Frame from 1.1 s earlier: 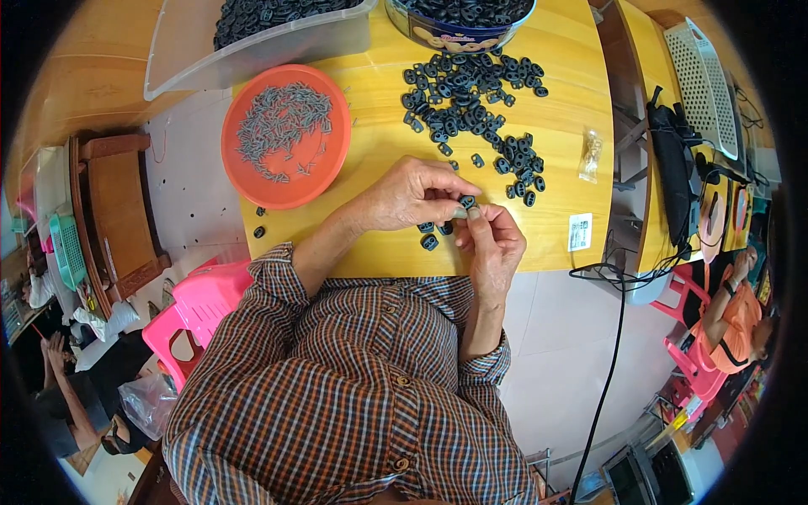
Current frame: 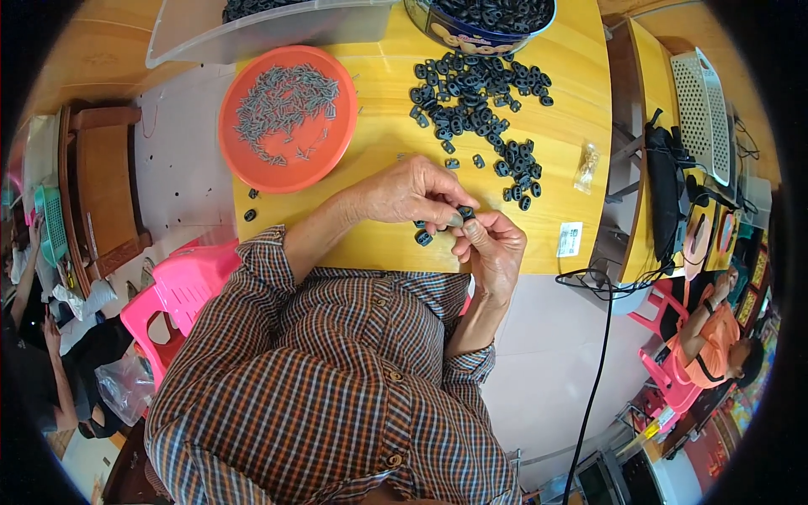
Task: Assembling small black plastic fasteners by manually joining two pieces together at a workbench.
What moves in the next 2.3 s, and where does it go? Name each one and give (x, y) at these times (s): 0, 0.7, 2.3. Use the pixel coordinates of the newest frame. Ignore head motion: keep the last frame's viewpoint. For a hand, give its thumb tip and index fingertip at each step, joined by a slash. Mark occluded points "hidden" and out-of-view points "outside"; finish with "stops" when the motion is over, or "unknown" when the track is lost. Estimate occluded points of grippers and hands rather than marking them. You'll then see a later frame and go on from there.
small black plastic fastener: (466, 212) (457, 207) (446, 188)
left hand: (452, 218)/(473, 209) (448, 216)/(464, 200) (431, 185)/(436, 181)
right hand: (471, 218)/(468, 221) (477, 217)/(472, 216) (453, 193)/(450, 189)

